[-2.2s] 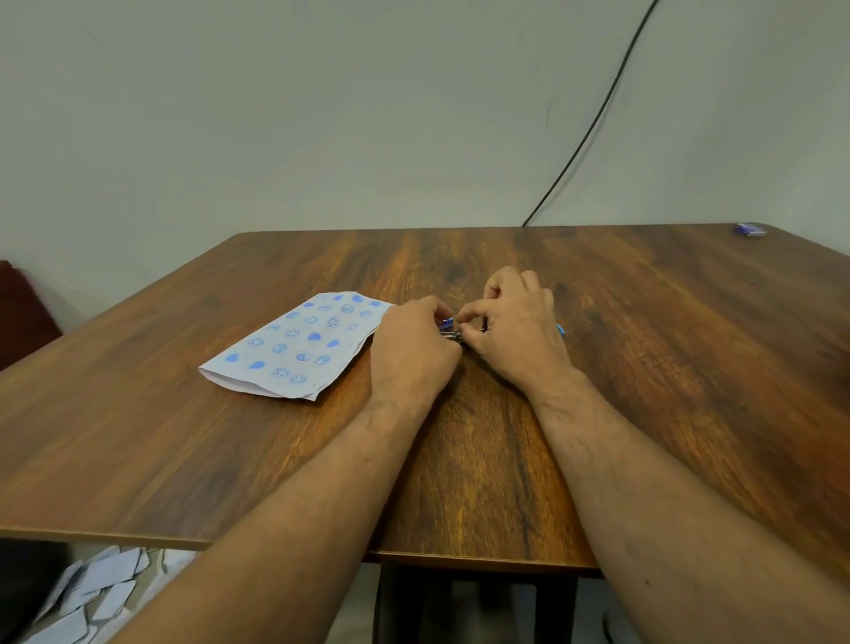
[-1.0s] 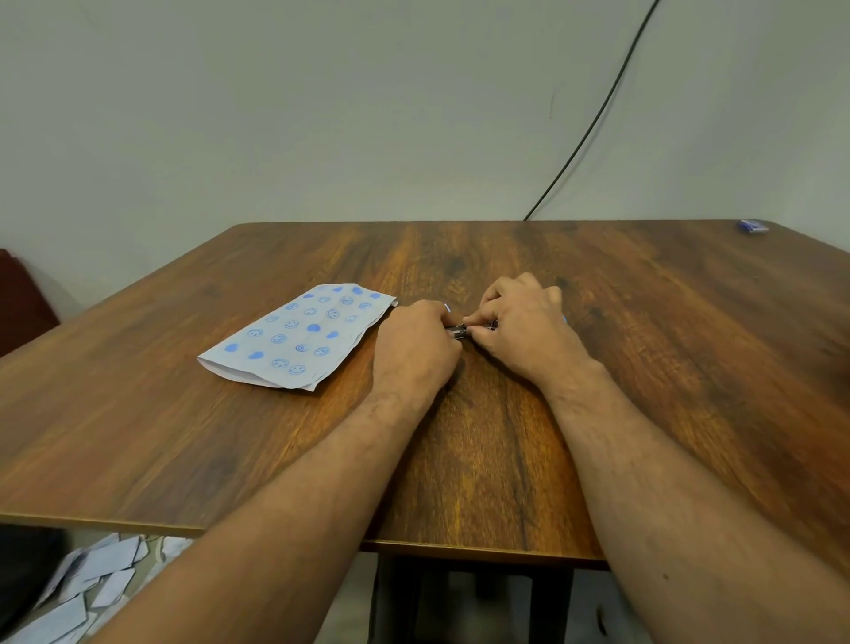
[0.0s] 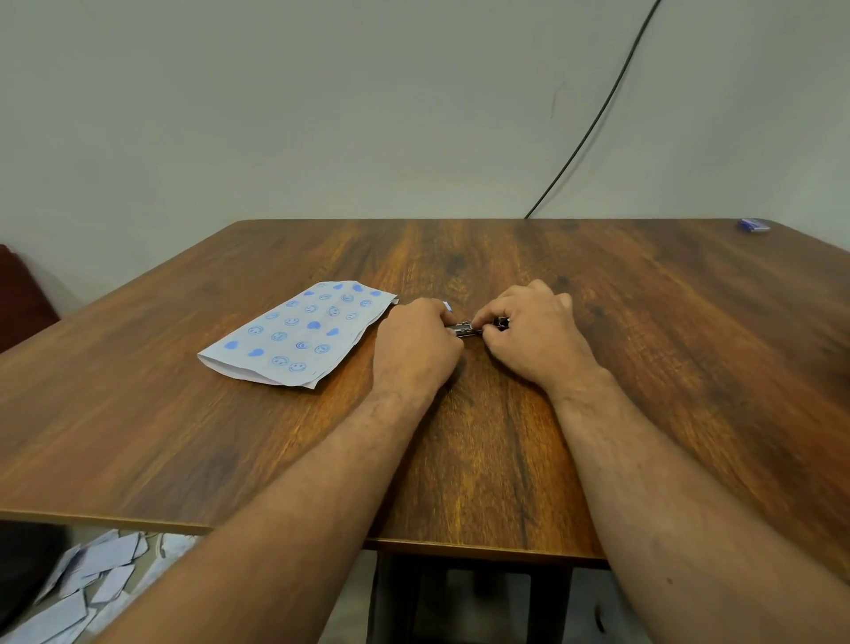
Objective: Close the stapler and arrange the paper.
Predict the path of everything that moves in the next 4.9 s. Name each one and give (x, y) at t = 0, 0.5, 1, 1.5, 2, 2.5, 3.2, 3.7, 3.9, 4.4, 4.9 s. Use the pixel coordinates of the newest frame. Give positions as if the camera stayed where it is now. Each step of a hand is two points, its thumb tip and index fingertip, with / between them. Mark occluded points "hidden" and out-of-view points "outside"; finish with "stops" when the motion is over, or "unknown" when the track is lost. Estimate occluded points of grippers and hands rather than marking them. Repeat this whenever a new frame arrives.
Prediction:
blue and silver stapler: (469, 328) (468, 330) (475, 328) (478, 327) (466, 331) (472, 331) (475, 307) (473, 291) (478, 290) (487, 298) (467, 294)
left hand: (443, 325)/(456, 317) (439, 329)/(454, 315) (447, 335)/(457, 312) (450, 338)/(455, 312) (446, 336)/(452, 310) (444, 333)/(449, 310) (443, 318)/(452, 304) (426, 300)/(436, 289) (433, 301)/(442, 291) (454, 310)/(460, 302) (467, 316)/(440, 293)
right hand: (488, 320)/(470, 321) (493, 321)/(465, 325) (494, 331)/(460, 325) (498, 322)/(465, 310) (474, 325)/(467, 315) (486, 324)/(465, 314) (503, 297)/(477, 295) (521, 284)/(559, 252) (528, 274)/(554, 249) (488, 277)/(487, 254) (477, 296)/(459, 286)

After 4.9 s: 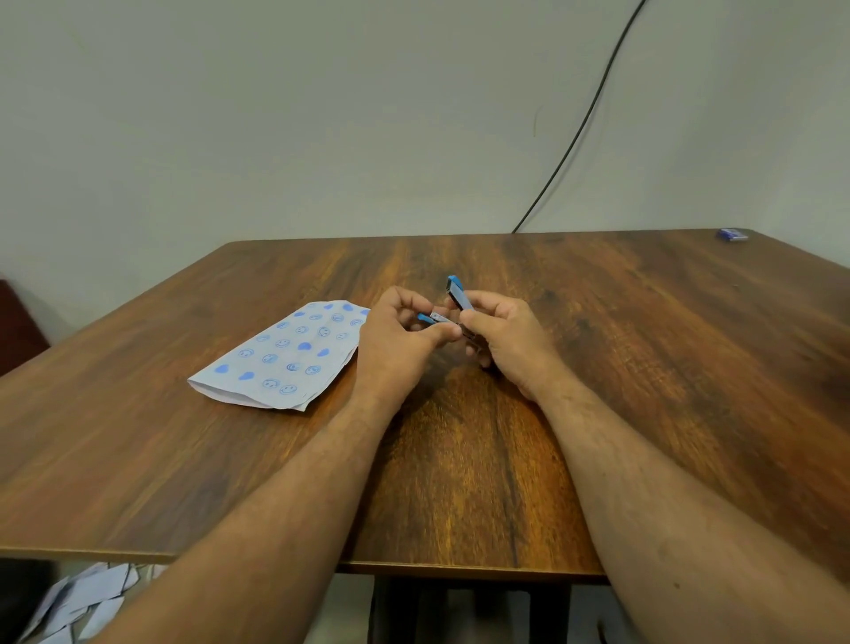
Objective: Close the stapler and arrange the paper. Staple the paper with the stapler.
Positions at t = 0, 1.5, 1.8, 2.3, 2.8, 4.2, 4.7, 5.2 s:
blue and silver stapler: (454, 311) (461, 325) (455, 328) (457, 330) (458, 349) (449, 346) (449, 346) hidden
white paper with blue stamps: (287, 355) (287, 355) (287, 355) (287, 355) (287, 355) (310, 350) (324, 325) (446, 354)
left hand: (455, 333)/(428, 311) (387, 293)/(417, 302) (383, 293)/(416, 303) (383, 295)/(414, 303) (391, 316)/(406, 304) (306, 331)/(293, 328) (301, 301)/(310, 303) (416, 330)/(421, 322)
right hand: (464, 312)/(447, 303) (429, 324)/(457, 332) (426, 329)/(455, 333) (428, 337)/(449, 311) (437, 357)/(440, 328) (321, 357)/(323, 357) (388, 308)/(406, 263) (472, 332)/(465, 320)

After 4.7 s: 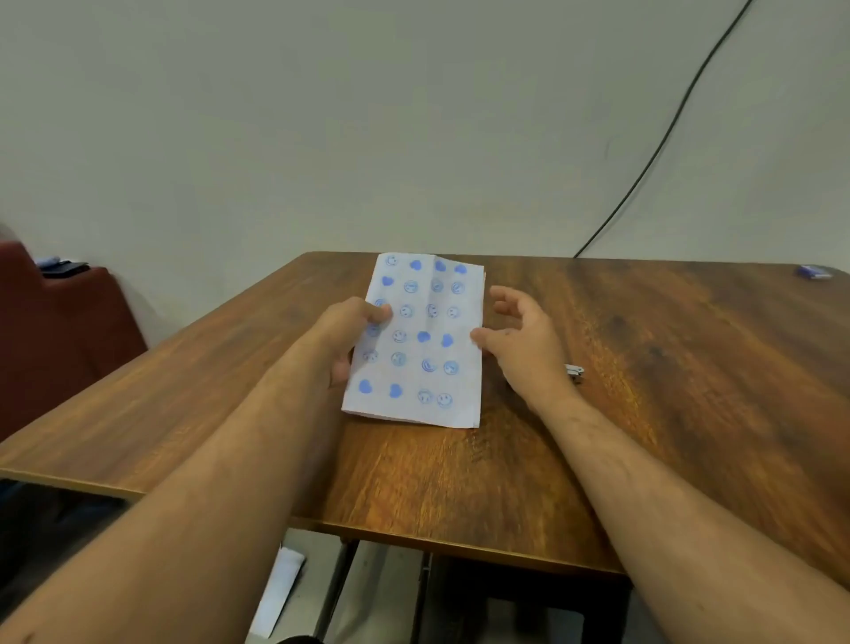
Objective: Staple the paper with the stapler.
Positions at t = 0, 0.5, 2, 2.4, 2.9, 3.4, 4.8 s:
white paper with blue stamps: (418, 340) (533, 376) (540, 358) (544, 392) (541, 392) (533, 393) (541, 423)
left hand: (395, 317)/(399, 318) (499, 350)/(501, 342) (489, 339)/(499, 340) (491, 362)/(506, 356) (470, 346)/(503, 346) (487, 359)/(490, 335) (520, 375)/(514, 385)
right hand: (474, 328)/(491, 287) (554, 356)/(545, 344) (560, 356)/(551, 342) (561, 357)/(558, 358) (555, 363)/(557, 363) (552, 368)/(549, 347) (540, 373)/(541, 374)

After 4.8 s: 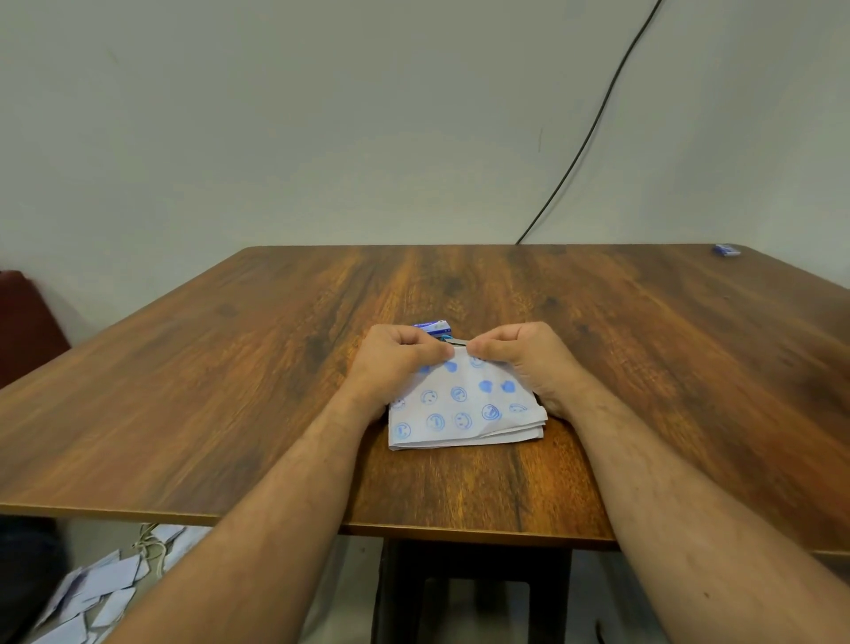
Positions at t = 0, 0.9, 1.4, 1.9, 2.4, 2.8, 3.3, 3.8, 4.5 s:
blue and silver stapler: (458, 343) (458, 343) (458, 343) (458, 343) (466, 349) (458, 337) (439, 319) (426, 337) (430, 337)
white paper with blue stamps: (464, 397) (448, 324) (448, 319) (420, 296) (427, 295) (420, 295) (415, 291) (421, 287) (435, 286)
left hand: (449, 354)/(443, 364) (417, 325)/(405, 304) (404, 321)/(387, 299) (394, 325)/(392, 293) (402, 328)/(397, 295) (398, 324)/(391, 296) (392, 326)/(386, 297) (405, 333)/(387, 292) (420, 336)/(405, 288)
right hand: (468, 352)/(470, 353) (479, 338)/(481, 319) (491, 331)/(491, 322) (501, 318)/(491, 317) (464, 350)/(464, 327) (455, 347)/(457, 327) (432, 321)/(435, 342) (429, 308)/(417, 336) (431, 310)/(421, 338)

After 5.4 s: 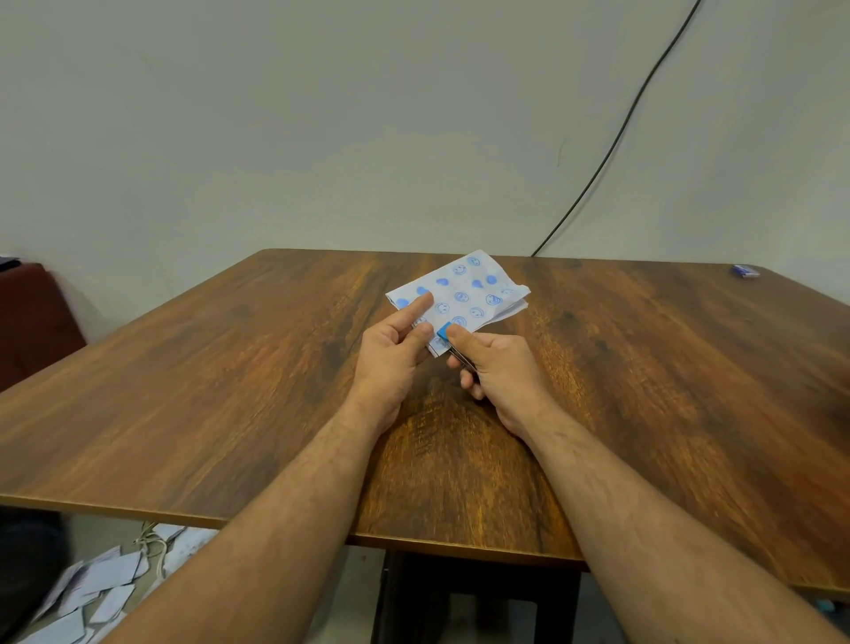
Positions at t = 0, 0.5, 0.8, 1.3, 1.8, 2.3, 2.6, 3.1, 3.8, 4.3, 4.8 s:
blue and silver stapler: (458, 351) (476, 337) (470, 341) (469, 347) (468, 346) (481, 338) (494, 335) (495, 337) (499, 324) (493, 325) (501, 362)
white paper with blue stamps: (457, 299) (447, 300) (442, 303) (444, 303) (446, 304) (437, 307) (433, 309) (433, 313) (449, 321) (422, 332) (363, 363)
left hand: (427, 328)/(427, 300) (421, 336)/(433, 310) (441, 334)/(435, 307) (442, 336)/(436, 306) (444, 338)/(440, 309) (436, 342)/(433, 310) (431, 339)/(430, 309) (430, 337)/(430, 309) (437, 339)/(397, 288) (450, 357)/(413, 318) (421, 332)/(383, 301)
right hand: (452, 322)/(443, 352) (468, 313)/(463, 337) (463, 316)/(454, 339) (461, 321)/(453, 349) (462, 322)/(455, 352) (479, 311)/(471, 335) (490, 307)/(483, 328) (491, 310)/(481, 334) (479, 330)/(488, 324) (482, 328)/(483, 325) (489, 370)/(501, 359)

